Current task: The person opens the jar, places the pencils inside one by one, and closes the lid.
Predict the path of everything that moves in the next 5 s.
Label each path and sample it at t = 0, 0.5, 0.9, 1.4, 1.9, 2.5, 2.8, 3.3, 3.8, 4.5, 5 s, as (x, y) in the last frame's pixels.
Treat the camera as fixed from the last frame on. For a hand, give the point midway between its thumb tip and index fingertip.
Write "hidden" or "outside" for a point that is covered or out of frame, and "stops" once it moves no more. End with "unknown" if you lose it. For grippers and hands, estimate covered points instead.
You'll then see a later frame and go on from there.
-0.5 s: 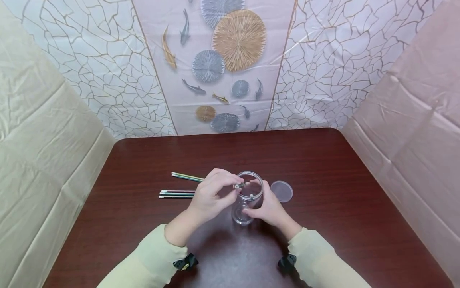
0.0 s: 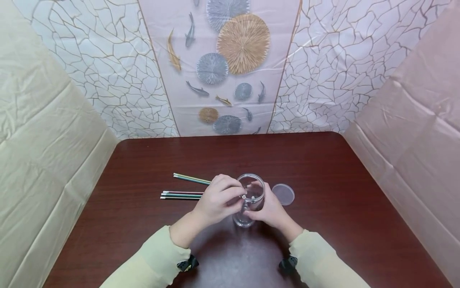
left hand: (249, 194) (249, 194) (241, 193) (222, 192) (212, 195) (210, 198) (209, 201) stops

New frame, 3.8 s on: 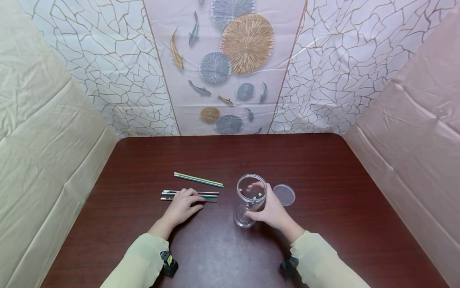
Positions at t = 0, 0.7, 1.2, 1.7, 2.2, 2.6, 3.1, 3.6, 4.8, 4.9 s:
black pencil: (189, 200) (189, 205) (189, 206) (189, 204) (192, 201) (200, 194) (204, 190) (205, 185) (202, 176) (203, 176)
left hand: (209, 203) (209, 204) (209, 204) (209, 202) (211, 196) (211, 188) (208, 180) (202, 173) (193, 165) (195, 165)

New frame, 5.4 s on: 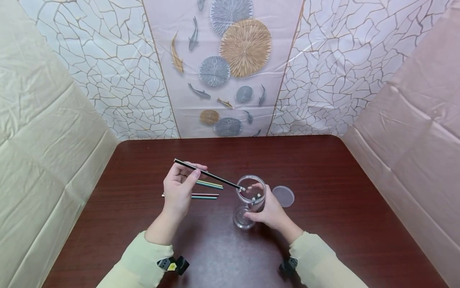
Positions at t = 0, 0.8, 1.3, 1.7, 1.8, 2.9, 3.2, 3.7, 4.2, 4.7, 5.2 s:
black pencil: (210, 175) (219, 179) (224, 180) (226, 182) (228, 183) (234, 187) (235, 188) (238, 190) (239, 191) (243, 195) (243, 195)
left hand: (203, 168) (214, 173) (218, 176) (223, 179) (224, 180) (234, 185) (236, 186) (238, 188) (239, 189) (233, 190) (225, 189)

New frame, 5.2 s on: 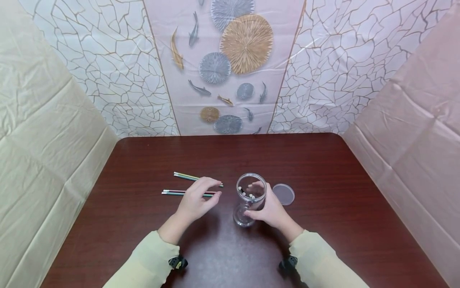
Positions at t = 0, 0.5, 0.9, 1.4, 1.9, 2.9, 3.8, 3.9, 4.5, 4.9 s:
red pencil: (184, 191) (184, 191) (184, 191) (184, 191) (184, 191) (184, 191) (191, 193) (191, 194) (191, 198) (189, 198)
left hand: (225, 187) (222, 189) (218, 190) (215, 192) (214, 195) (213, 197) (212, 199) stops

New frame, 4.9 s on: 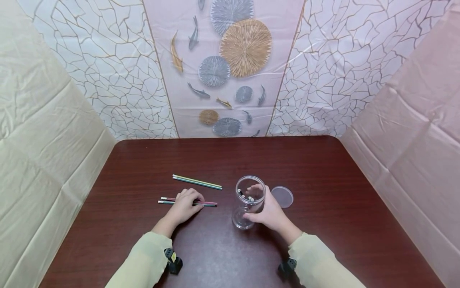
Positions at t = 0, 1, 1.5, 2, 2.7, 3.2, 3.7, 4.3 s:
red pencil: (189, 201) (189, 197) (196, 187) (199, 181) (206, 184) (204, 181) (201, 175) (204, 168)
left hand: (209, 204) (208, 196) (208, 185) (207, 177) (203, 172) (199, 167) (192, 161) (192, 157)

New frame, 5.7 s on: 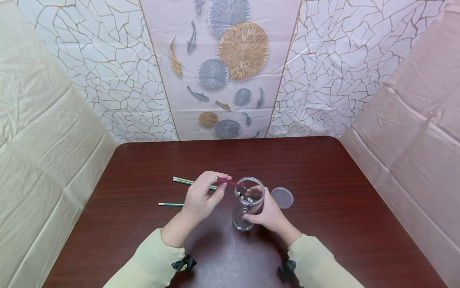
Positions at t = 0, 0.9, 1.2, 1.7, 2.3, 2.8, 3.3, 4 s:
red pencil: (230, 182) (239, 194) (240, 196) (242, 194) hidden hidden hidden hidden
left hand: (232, 179) (243, 191) (243, 193) (243, 193) (227, 194) (217, 199) (209, 200) (207, 202)

